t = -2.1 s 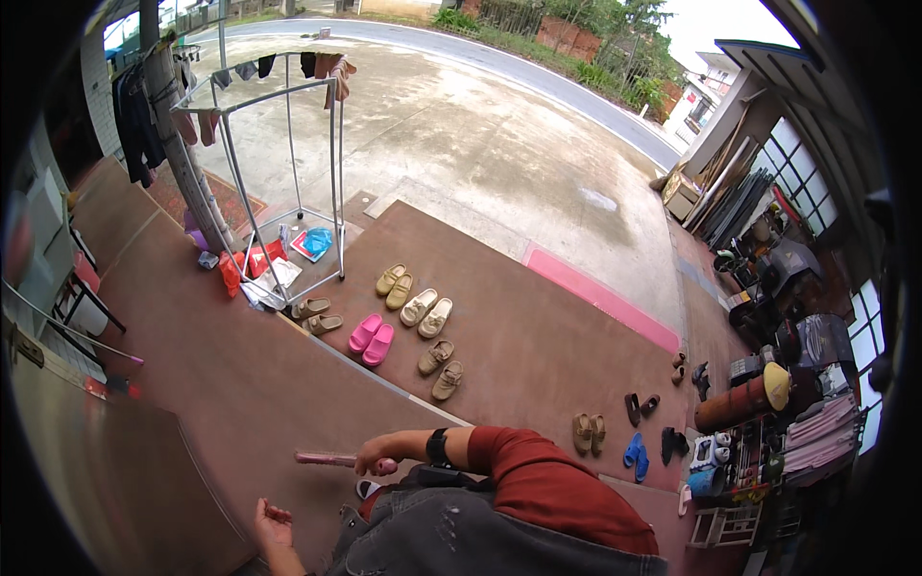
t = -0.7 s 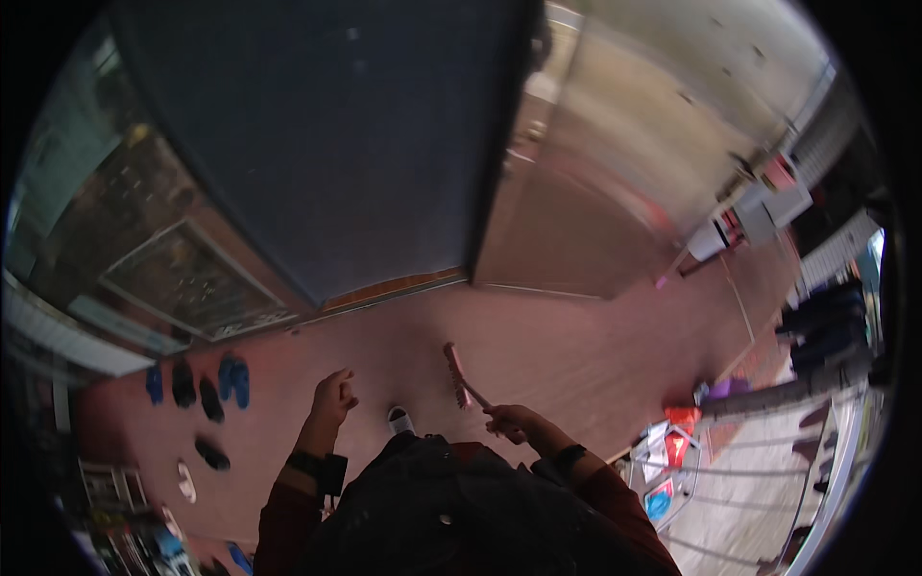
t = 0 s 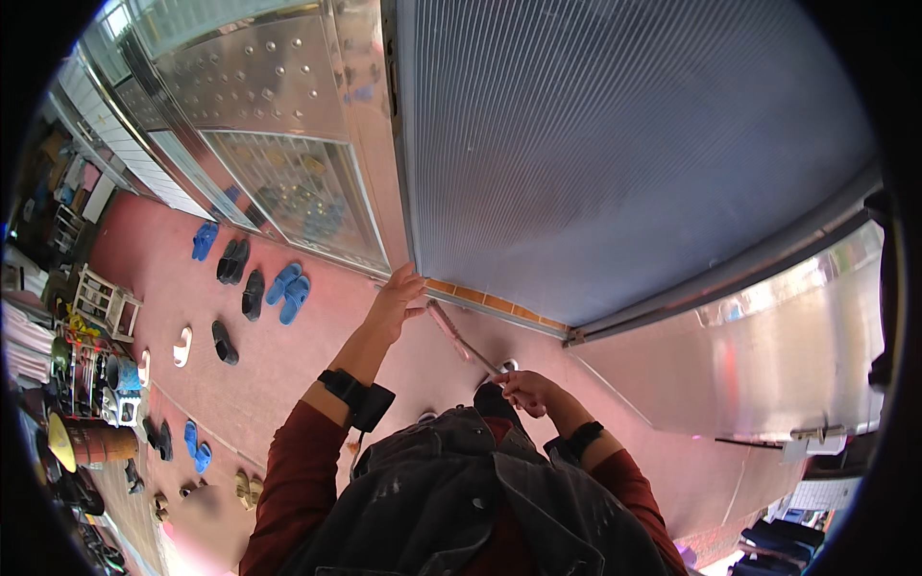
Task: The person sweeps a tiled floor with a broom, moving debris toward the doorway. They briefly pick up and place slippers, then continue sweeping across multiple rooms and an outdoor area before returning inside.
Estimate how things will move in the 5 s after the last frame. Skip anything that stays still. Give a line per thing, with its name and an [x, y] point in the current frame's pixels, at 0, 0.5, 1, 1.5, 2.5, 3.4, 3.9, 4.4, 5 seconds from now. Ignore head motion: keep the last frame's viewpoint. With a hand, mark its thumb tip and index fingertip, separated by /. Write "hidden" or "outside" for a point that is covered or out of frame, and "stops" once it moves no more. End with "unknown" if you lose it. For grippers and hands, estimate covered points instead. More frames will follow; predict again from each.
pink broom: [473, 351] [512, 269] [512, 209] [505, 129] [621, 146] [650, 192] [668, 245] [657, 196] [687, 182]
striped mesh door curtain: [591, 158] [611, 111] [613, 98] [698, 137] [735, 253] stops
left hand: [419, 277]/[414, 263] [473, 119]/[437, 120] [501, 61]/[472, 70] [600, 69]/[601, 71] [479, 90]/[482, 95] [591, 107]/[592, 109] [624, 138]/[624, 140] [635, 136]/[635, 140] [650, 150]/[649, 155]
right hand: [504, 391]/[494, 380] [549, 294]/[535, 291] [544, 218]/[531, 220] [548, 132]/[539, 134] [643, 147]/[642, 151] [645, 198]/[644, 205] [653, 238]/[654, 242] [651, 192]/[648, 198] [692, 197]/[692, 200]

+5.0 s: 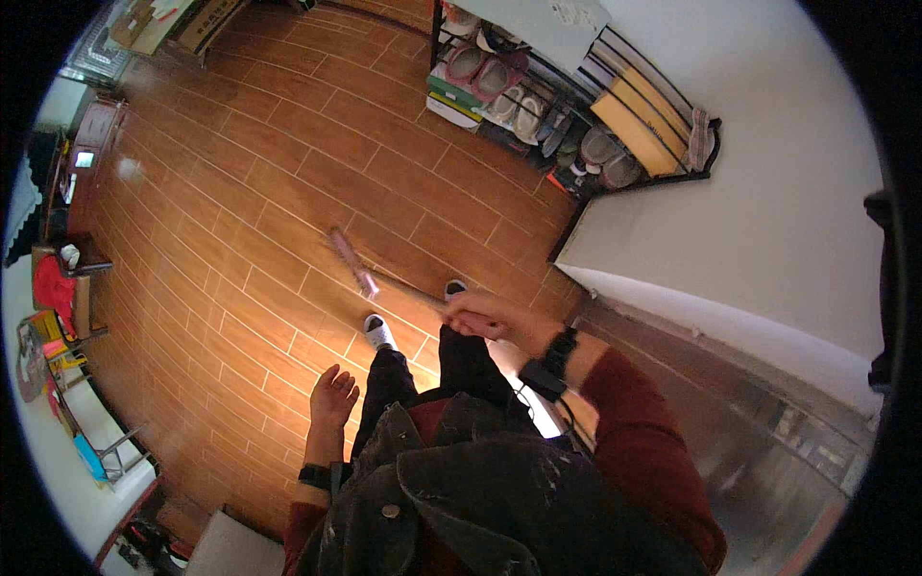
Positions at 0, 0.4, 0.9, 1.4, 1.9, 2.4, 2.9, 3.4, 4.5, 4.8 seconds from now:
pink broom: [398, 285] [553, 260] [478, 257] [270, 329] [332, 258] [263, 286] [226, 233] [338, 154] [291, 32] [300, 12]
left hand: [329, 369]/[336, 366] [346, 344]/[353, 340] [334, 387]/[341, 383] [300, 412]/[306, 408] [272, 410]/[276, 419] [286, 411]/[286, 422] [273, 392]/[279, 389] [212, 329]/[221, 322] [147, 220]/[152, 218] [156, 176]/[163, 174]
right hand: [443, 312]/[451, 319] [559, 291]/[562, 302] [474, 291]/[480, 296] [299, 343]/[306, 346] [356, 294]/[357, 294] [287, 303]/[291, 299] [260, 219]/[264, 221] [343, 157]/[347, 160] [291, 49]/[292, 47] [298, 13]/[299, 11]

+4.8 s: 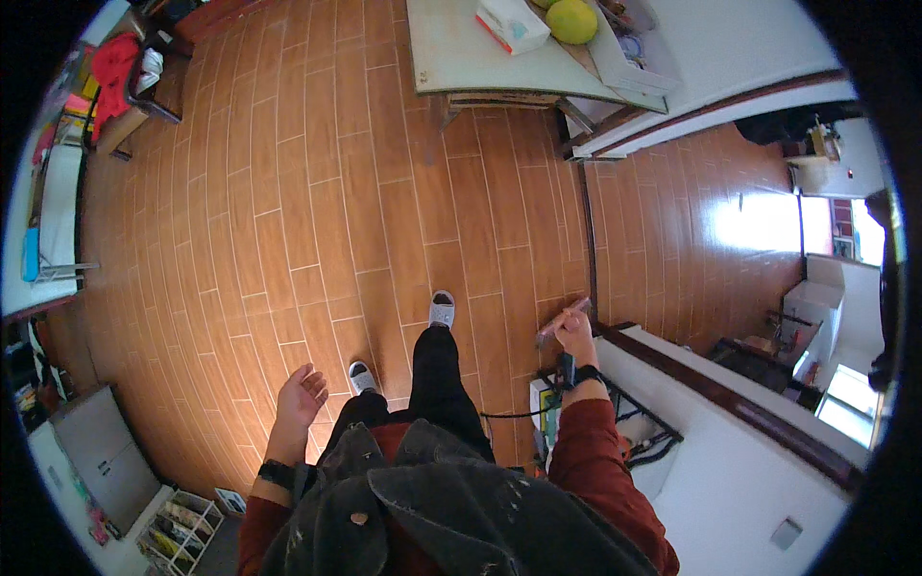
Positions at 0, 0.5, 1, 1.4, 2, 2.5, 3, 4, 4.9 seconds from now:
pink broom: [562, 323] [496, 219] [313, 333] [265, 335] [389, 227] [268, 135] [290, 104] [359, 32] outside
left hand: [302, 367]/[308, 367] [315, 375]/[322, 373] [291, 420]/[298, 416] [263, 436]/[267, 433] [216, 355]/[219, 355] [184, 273]/[190, 271] [166, 193]/[169, 193] [179, 96]/[183, 97] [223, 10]/[226, 11]
right hand: [561, 317]/[563, 319] [480, 274]/[481, 283] [346, 368]/[350, 361] [319, 357]/[319, 350] [385, 241]/[394, 242] [290, 151]/[295, 152] [282, 136]/[286, 136] [349, 38]/[354, 36] outside

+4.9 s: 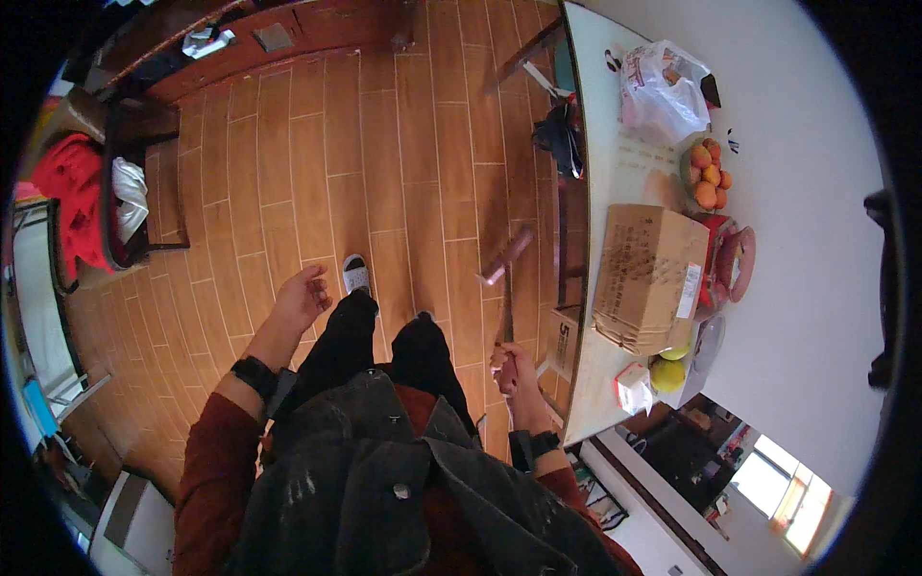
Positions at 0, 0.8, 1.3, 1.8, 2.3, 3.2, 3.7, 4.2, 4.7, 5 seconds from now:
pink broom: [507, 302] [528, 266] [531, 180] [513, 171] [442, 268] [534, 279] [427, 219] [348, 202] [519, 133] [479, 65]
left hand: [315, 267]/[322, 270] [351, 285]/[357, 288] [375, 280]/[381, 283] [360, 284]/[366, 287] [315, 284]/[321, 287] [346, 287]/[350, 293] [302, 281]/[310, 282] [258, 246]/[266, 246] [296, 84]/[302, 87] [352, 7]/[357, 13]
right hand: [505, 342]/[504, 348] [522, 265]/[524, 265] [508, 191]/[511, 195] [501, 210]/[502, 212] [463, 337]/[460, 320] [523, 296]/[525, 292] [426, 287]/[433, 263] [402, 242]/[397, 227] [509, 155]/[511, 159] [483, 82]/[481, 82]

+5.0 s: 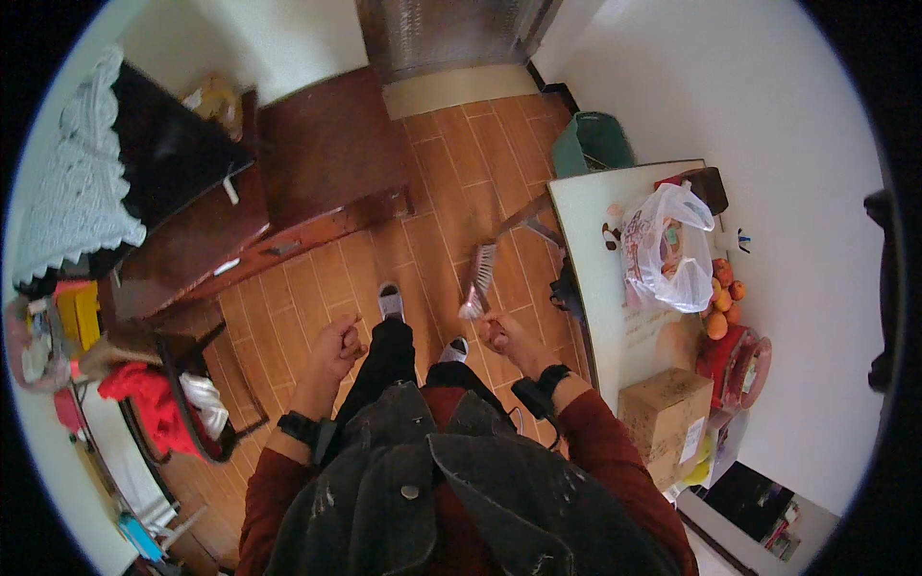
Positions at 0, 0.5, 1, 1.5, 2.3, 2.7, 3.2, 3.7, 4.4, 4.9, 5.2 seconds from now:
pink broom: [483, 302] [488, 164] [571, 158] [537, 79] [543, 44] [565, 51] [570, 44] [572, 66] [557, 39] [504, 22] [471, 14]
stainless steel door with handle: [447, 32] [447, 32] [447, 32] [447, 32] [447, 32] outside outside outside outside stops
left hand: [349, 314]/[356, 318] [343, 175]/[347, 181] [383, 104]/[389, 108] [428, 41]/[427, 50] outside outside outside outside outside [420, 11]/[404, 30] [418, 42]/[410, 60]
right hand: [490, 324]/[489, 323] [504, 191]/[503, 196] [533, 141]/[537, 143] [537, 94]/[534, 95] [549, 61]/[551, 62] [574, 49]/[578, 50] [568, 49]/[571, 49] [566, 69]/[565, 71] [564, 50]/[568, 57] [545, 27]/[533, 31] [502, 26]/[493, 23]

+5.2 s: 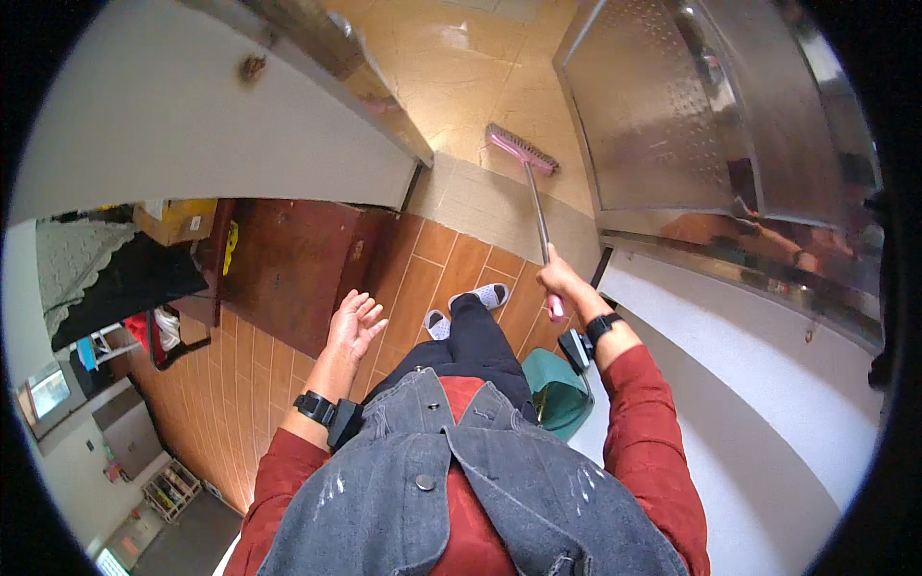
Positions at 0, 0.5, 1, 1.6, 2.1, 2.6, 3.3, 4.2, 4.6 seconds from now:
pink broom: [537, 213] [452, 313] [459, 300] [555, 132] [538, 59] outside outside outside outside
left hand: [362, 295]/[358, 290] [331, 342]/[335, 336] [333, 305]/[343, 298] [423, 146]/[428, 150] [428, 29]/[435, 31] outside outside outside outside
right hand: [542, 279]/[552, 247] [494, 363]/[487, 329] [519, 349]/[509, 329] [577, 137]/[580, 141] [555, 41]/[556, 48] outside outside outside outside

